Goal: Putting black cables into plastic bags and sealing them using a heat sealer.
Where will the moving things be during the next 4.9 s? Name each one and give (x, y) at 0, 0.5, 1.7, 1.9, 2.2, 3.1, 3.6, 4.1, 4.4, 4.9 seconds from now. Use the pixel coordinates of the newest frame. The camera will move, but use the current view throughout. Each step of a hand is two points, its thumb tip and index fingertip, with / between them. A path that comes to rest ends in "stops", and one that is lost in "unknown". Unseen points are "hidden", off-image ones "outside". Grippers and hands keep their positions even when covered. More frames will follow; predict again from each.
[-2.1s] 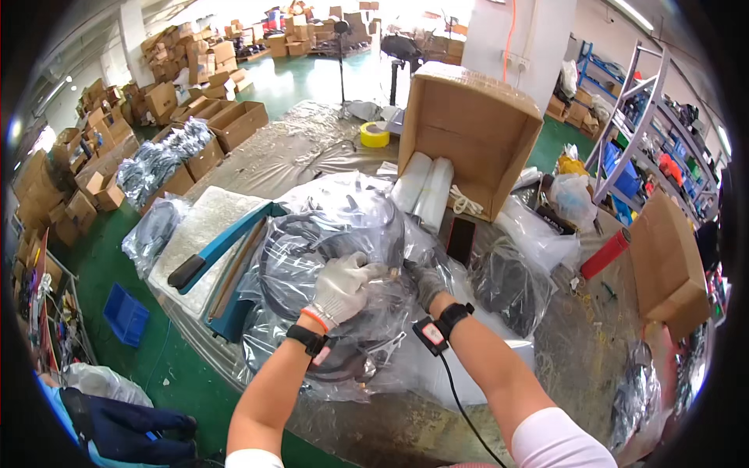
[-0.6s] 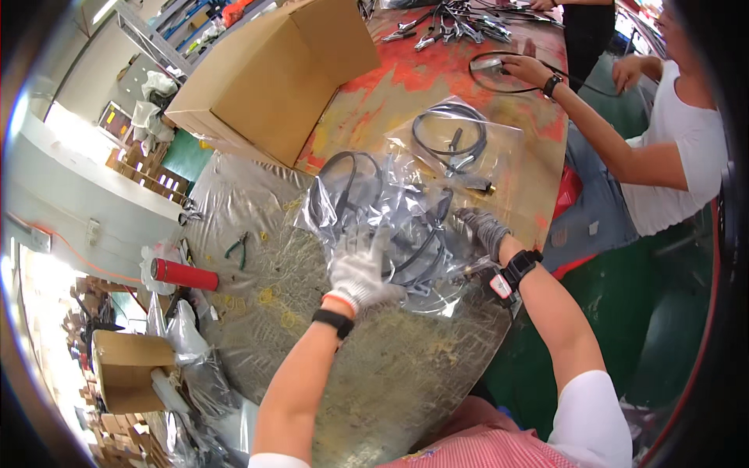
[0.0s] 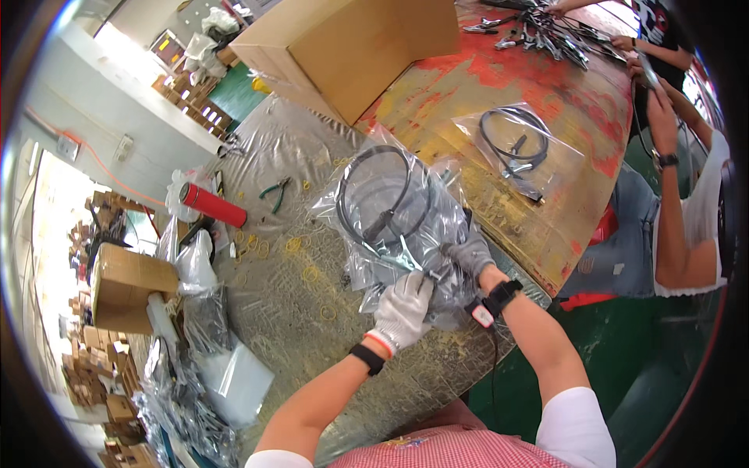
bunch of bagged black cables: (398, 228) (390, 372) (156, 389) (158, 385) (154, 375) (173, 375) stops
bagged coiled black cable: (516, 146) (516, 146) (516, 146) (516, 146) (516, 146) (510, 139) (478, 180) (311, 434) (279, 444) (342, 428)
left hand: (434, 322)/(428, 281) (354, 386)/(365, 370) (154, 415)/(145, 409) (155, 409)/(146, 403) (154, 407)/(144, 400) (307, 438)/(291, 427) (323, 451)/(311, 436) (238, 457)/(265, 439) (215, 464)/(214, 443) outside/(262, 448)
right hand: (442, 247)/(468, 221) (455, 380)/(449, 372) (168, 405)/(172, 398) (164, 402)/(168, 393) (206, 389)/(205, 373) (524, 186)/(523, 185) (499, 150)/(497, 161) outside outside outside/(323, 467)

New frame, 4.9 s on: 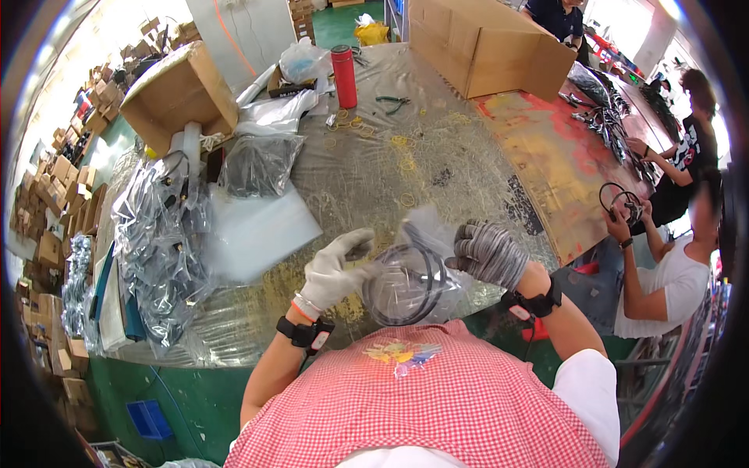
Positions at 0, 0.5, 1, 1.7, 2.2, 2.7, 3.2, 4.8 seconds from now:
bagged coiled black cable: (410, 278) (432, 297) (477, 194) (374, 246) (257, 344) (253, 369) (358, 317) (114, 288)
single clear plastic bag: hidden hidden hidden hidden (266, 251) (315, 237) (492, 191) hidden
left hand: (380, 268)/(373, 237) (410, 290)/(427, 264) (364, 230)/(358, 218) (294, 288)/(296, 290) (234, 384)/(243, 383) (233, 386)/(235, 384) (301, 332)/(301, 337) (69, 250)/(76, 251)
right hand: (450, 266)/(461, 256) (443, 310)/(436, 297) (484, 231)/(485, 217) (396, 189)/(393, 181) (307, 294)/(293, 268) (326, 257)/(332, 255) (516, 202)/(516, 208) (428, 263)/(431, 255)

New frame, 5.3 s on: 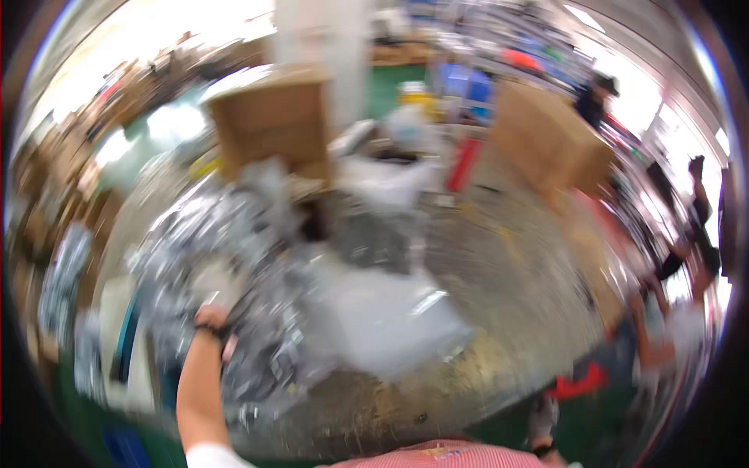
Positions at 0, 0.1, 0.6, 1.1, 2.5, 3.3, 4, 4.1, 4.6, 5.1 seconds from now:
bagged coiled black cable: (199, 263) (204, 252) hidden hidden (199, 281) stops
stack of empty clear plastic bags: (386, 318) (386, 318) (386, 318) (386, 318) (390, 316) (404, 288) (404, 288) (404, 288) (398, 283) (394, 281)
clear bag of dark parts: (377, 240) (377, 240) (377, 240) (377, 240) (379, 234) (366, 266) (381, 243) (378, 239) (368, 231) (368, 231)
left hand: (243, 273)/(227, 263) (236, 270)/(221, 260) (441, 368)/(424, 352) (565, 357)/(561, 344) (362, 233)/(331, 221) (349, 283)/(321, 283) (356, 247)/(338, 230) (354, 250)/(341, 229) (376, 285)/(359, 265) (405, 316)/(398, 287)
right hand: (536, 401)/(541, 394) (530, 397)/(533, 392) (550, 367)/(550, 363) (559, 358)/(554, 354) (455, 302)/(454, 297) (400, 235)/(401, 239) (408, 228)/(412, 230) (407, 227)/(414, 225) (411, 267)/(416, 248) (489, 320)/(486, 305)

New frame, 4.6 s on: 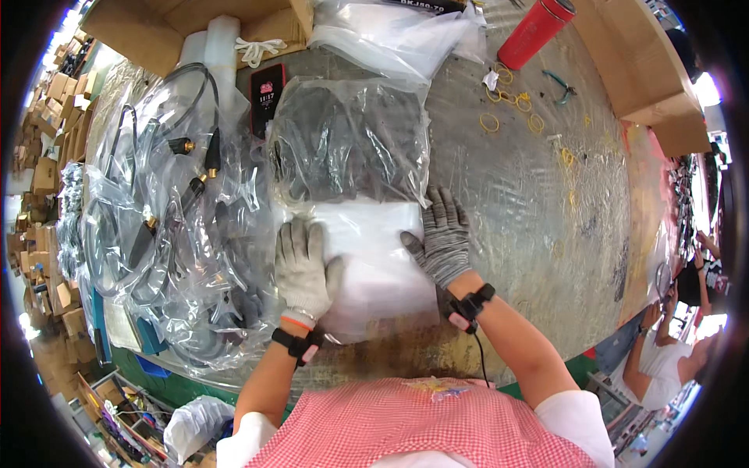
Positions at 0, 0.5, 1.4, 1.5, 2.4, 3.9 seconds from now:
stack of empty clear plastic bags: (369, 267) (360, 265) (372, 253) (365, 253) (354, 271) (392, 309)
left hand: (338, 252)/(312, 216) (371, 312)/(369, 268) (354, 263)/(371, 239) (351, 259)/(365, 237) (355, 283)/(371, 259) (419, 419)/(414, 405)
right hand: (407, 224)/(426, 188) (490, 330)/(497, 309) (501, 348)/(508, 332) (499, 349)/(505, 334) (494, 358)/(502, 341) (500, 387)/(505, 375)

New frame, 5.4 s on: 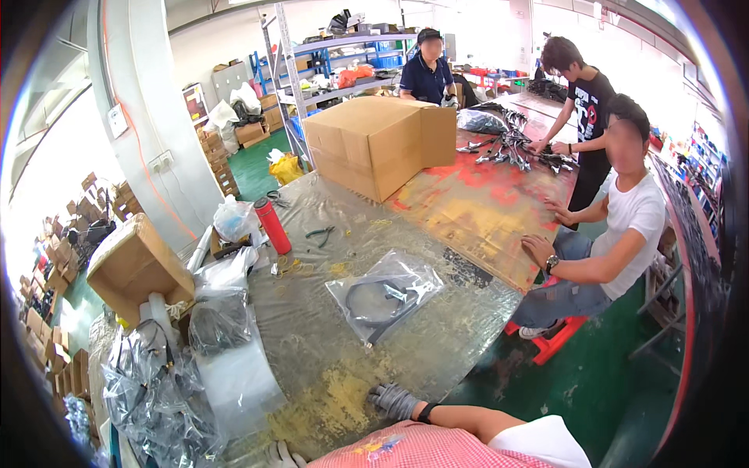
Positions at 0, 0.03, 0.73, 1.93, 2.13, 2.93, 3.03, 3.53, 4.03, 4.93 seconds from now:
bagged coiled black cable: (384, 296) (384, 296) (384, 296) (395, 295) (369, 297) (383, 299) (388, 297) (315, 331) (313, 421) (323, 437)
left hand: (294, 441)/(278, 429) (293, 441)/(277, 429) (296, 459)/(279, 447) (313, 437)/(300, 422) (303, 445)/(294, 434) (306, 446)/(293, 432) (306, 443)/(291, 429) (299, 428)/(278, 416) (297, 426)/(287, 405) (277, 442)/(281, 443)
right hand: (378, 410)/(368, 401) (378, 409)/(368, 400) (379, 411)/(375, 405) (433, 288)/(437, 294) (413, 285)/(416, 291) (432, 285)/(424, 290) (436, 281)/(428, 282) (349, 298)/(344, 300) (320, 383)/(319, 382) (344, 416)/(330, 402)

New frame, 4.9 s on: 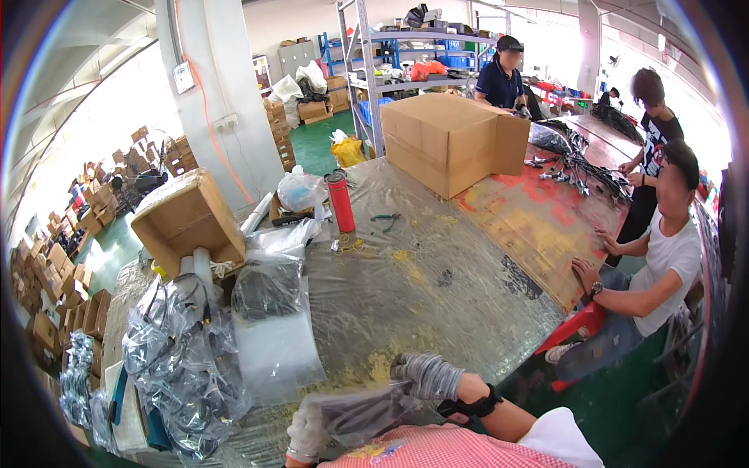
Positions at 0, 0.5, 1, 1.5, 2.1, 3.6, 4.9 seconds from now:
bagged coiled black cable: (363, 412) (364, 415) (297, 414) (123, 313) (148, 335) stops
stack of empty clear plastic bags: (277, 351) (277, 351) (277, 351) (277, 351) (268, 346) (357, 377) (448, 258)
left hand: (319, 410)/(321, 412) (322, 419)/(323, 418) (227, 400)/(232, 395) (150, 304)/(141, 300) (238, 341)/(222, 331) (306, 388)/(309, 379) (299, 374)/(302, 383)
right hand: (402, 390)/(390, 374) (394, 401)/(398, 385) (366, 428)/(382, 416) (354, 387)/(367, 386) (293, 318)/(300, 320) (394, 323)/(398, 328) (471, 254)/(479, 261)

